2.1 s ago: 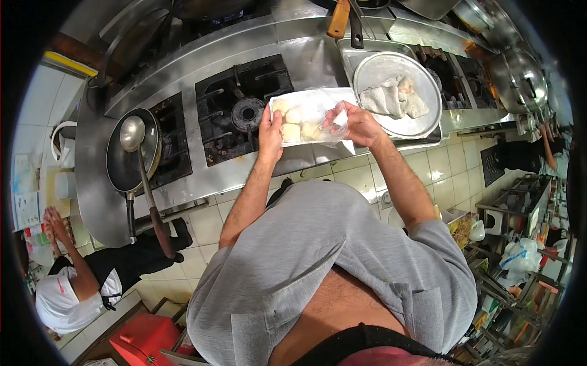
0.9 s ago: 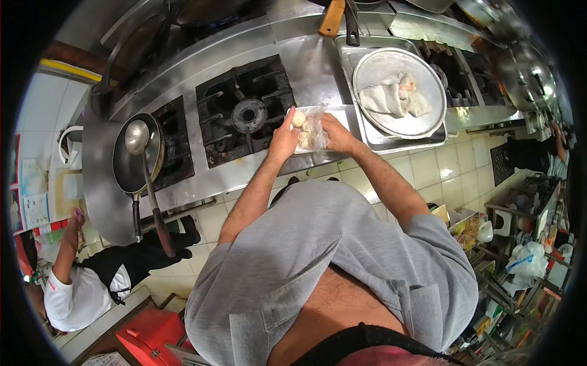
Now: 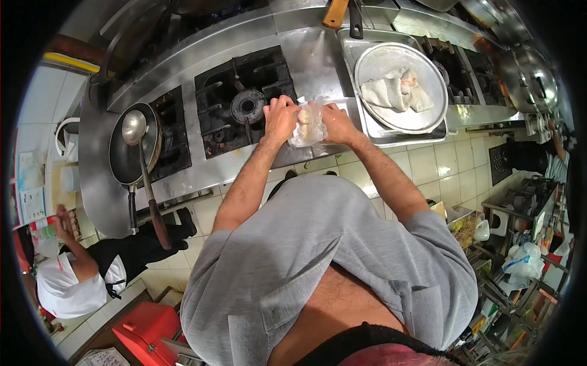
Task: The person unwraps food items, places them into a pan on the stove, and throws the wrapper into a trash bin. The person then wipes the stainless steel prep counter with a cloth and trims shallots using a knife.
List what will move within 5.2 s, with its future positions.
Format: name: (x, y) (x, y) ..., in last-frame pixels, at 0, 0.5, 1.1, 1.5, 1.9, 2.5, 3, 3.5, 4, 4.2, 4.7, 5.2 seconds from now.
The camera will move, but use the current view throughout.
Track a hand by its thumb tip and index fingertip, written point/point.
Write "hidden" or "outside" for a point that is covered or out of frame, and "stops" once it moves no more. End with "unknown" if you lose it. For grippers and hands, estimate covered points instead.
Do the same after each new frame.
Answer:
pale round food pieces: (305, 124) (311, 126) (319, 121) (324, 118) (330, 115) (332, 116) (324, 123) (319, 118) (319, 116) (321, 115) (325, 108) (306, 104)
left hand: (296, 118)/(299, 108) (299, 119)/(299, 114) (292, 112)/(291, 111) (331, 125)/(331, 101) (319, 124)/(317, 105) (321, 122)/(319, 120) (303, 125)/(309, 111) (316, 116)/(309, 105) (314, 110)/(309, 103) (317, 106)/(313, 101) (300, 88)/(303, 81) (286, 87)/(304, 86)
right hand: (317, 135)/(313, 102) (321, 137)/(316, 113) (322, 129)/(312, 107) (322, 118)/(315, 106) (328, 122)/(320, 105) (330, 124)/(325, 108) (335, 129)/(330, 117) (334, 136)/(330, 124) (331, 127)/(329, 107) (330, 130)/(324, 110) (333, 106)/(326, 103) (315, 116)/(314, 92)

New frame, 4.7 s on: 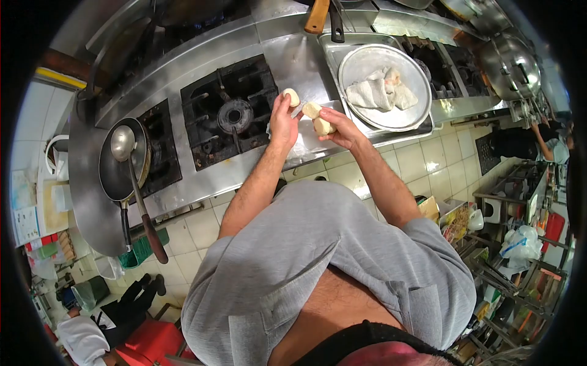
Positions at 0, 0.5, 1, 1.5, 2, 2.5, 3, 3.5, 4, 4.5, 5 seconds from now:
pale round food pieces: (312, 113) (292, 112) (299, 111) (290, 118) (262, 143) (257, 142) (252, 138) (203, 108) (181, 23) outside outside
wooden-handled mesh strainer: (319, 11) (319, 11) (319, 11) (319, 11) outside outside outside hidden (192, 46) (209, 2) outside
left hand: (286, 94)/(288, 87) (272, 94)/(289, 92) (276, 97)/(296, 91) (268, 103)/(285, 98) (239, 134)/(254, 125) (238, 136)/(252, 125) (231, 134)/(246, 122) (171, 110)/(182, 95) (163, 8)/(158, 9) (156, 16)/(148, 11) (192, 170)/(184, 165)
right hand: (320, 109)/(312, 107) (303, 121)/(300, 98) (304, 109)/(311, 97) (319, 20)/(313, 27) outside outside outside outside (318, 114)/(303, 99) (269, 11)/(264, 22) outside

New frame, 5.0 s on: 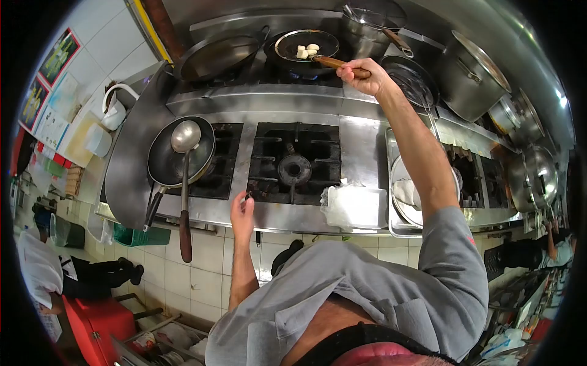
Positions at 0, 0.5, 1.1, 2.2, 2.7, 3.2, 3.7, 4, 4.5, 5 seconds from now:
white foam tray with plastic wrap: (355, 207) (355, 207) (355, 207) (355, 207) (353, 205) (322, 222) (252, 253) (190, 264) (145, 277) (116, 271)
left hand: (251, 197)/(244, 189) (244, 224)/(242, 223) (261, 272)/(257, 273) (278, 269)/(278, 274) (339, 215)/(330, 219) (289, 244)/(288, 244) (221, 282)/(223, 284) (171, 296)/(180, 293) (147, 300)/(146, 297) (114, 290)/(114, 288)
right hand: (345, 61)/(339, 67) (358, 59)/(350, 66) (433, 146)/(443, 140) (433, 125)/(430, 124) (428, 188)/(428, 179) (342, 239)/(341, 241) (255, 263)/(255, 254) (188, 263)/(188, 260) (136, 273)/(139, 272) (142, 259)/(148, 257)

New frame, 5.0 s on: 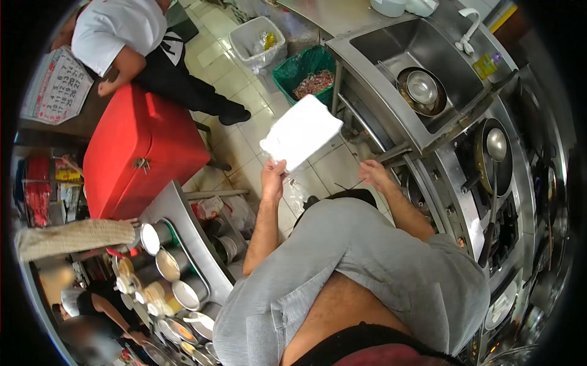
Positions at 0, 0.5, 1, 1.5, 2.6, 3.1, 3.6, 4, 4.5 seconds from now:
white foam tray with plastic wrap: (302, 134) (263, 102) (241, 51) (254, 34) hidden hidden hidden hidden hidden
left hand: (284, 158)/(283, 153) (258, 116)/(255, 114) (245, 57)/(245, 60) (265, 36)/(253, 33) (338, 156)/(342, 153) (375, 235)/(378, 232) (402, 256)/(403, 252) (391, 266)/(394, 263) (383, 340)/(386, 335)
right hand: (361, 161)/(361, 161) (362, 137)/(363, 137) (361, 129)/(367, 130) (312, 153)/(318, 159) (285, 256)/(284, 257) (317, 305)/(316, 305) outside outside outside

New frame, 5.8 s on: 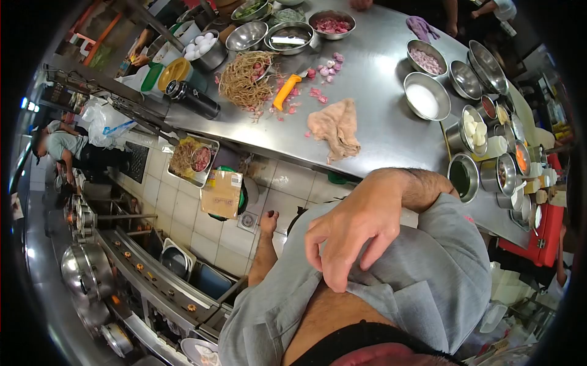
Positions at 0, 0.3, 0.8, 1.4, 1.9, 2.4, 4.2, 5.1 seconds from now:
peach cleaning cloth: (336, 127) (336, 127) (336, 127) (336, 127) (336, 127) (336, 127) (336, 127) (359, 107)
left hand: (276, 210)/(273, 210) (282, 236)/(278, 236) (299, 251)/(294, 251) (294, 263)/(287, 258) outside unknown
right hand: (365, 275)/(344, 289) (414, 265)/(400, 275) (467, 214)/(460, 199) (415, 335)/(407, 313) unknown

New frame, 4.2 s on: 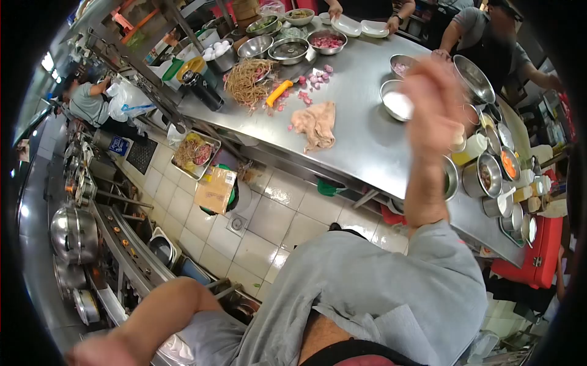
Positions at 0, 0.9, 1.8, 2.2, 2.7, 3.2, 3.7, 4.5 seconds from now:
peach cleaning cloth: (315, 124) (336, 105) (327, 92) stops
knife with orange handle: (289, 83) (289, 83) (293, 80) (300, 91) (313, 91) (309, 89) (291, 87) (287, 90)
small red shallot: hidden hidden hidden (303, 93) (308, 83) (302, 79) (282, 77) (277, 80)
pink shallot peels: (304, 97) (304, 97) (304, 97) (304, 97) (280, 95) (271, 88) (272, 91) (261, 78)
right hand: (411, 80)/(411, 64) (337, 115)/(332, 107) (275, 89)/(287, 89) (291, 109)/(302, 103) (308, 113)/(316, 103) (304, 111)/(311, 101) (283, 103)/(296, 94) (277, 106)/(289, 92)

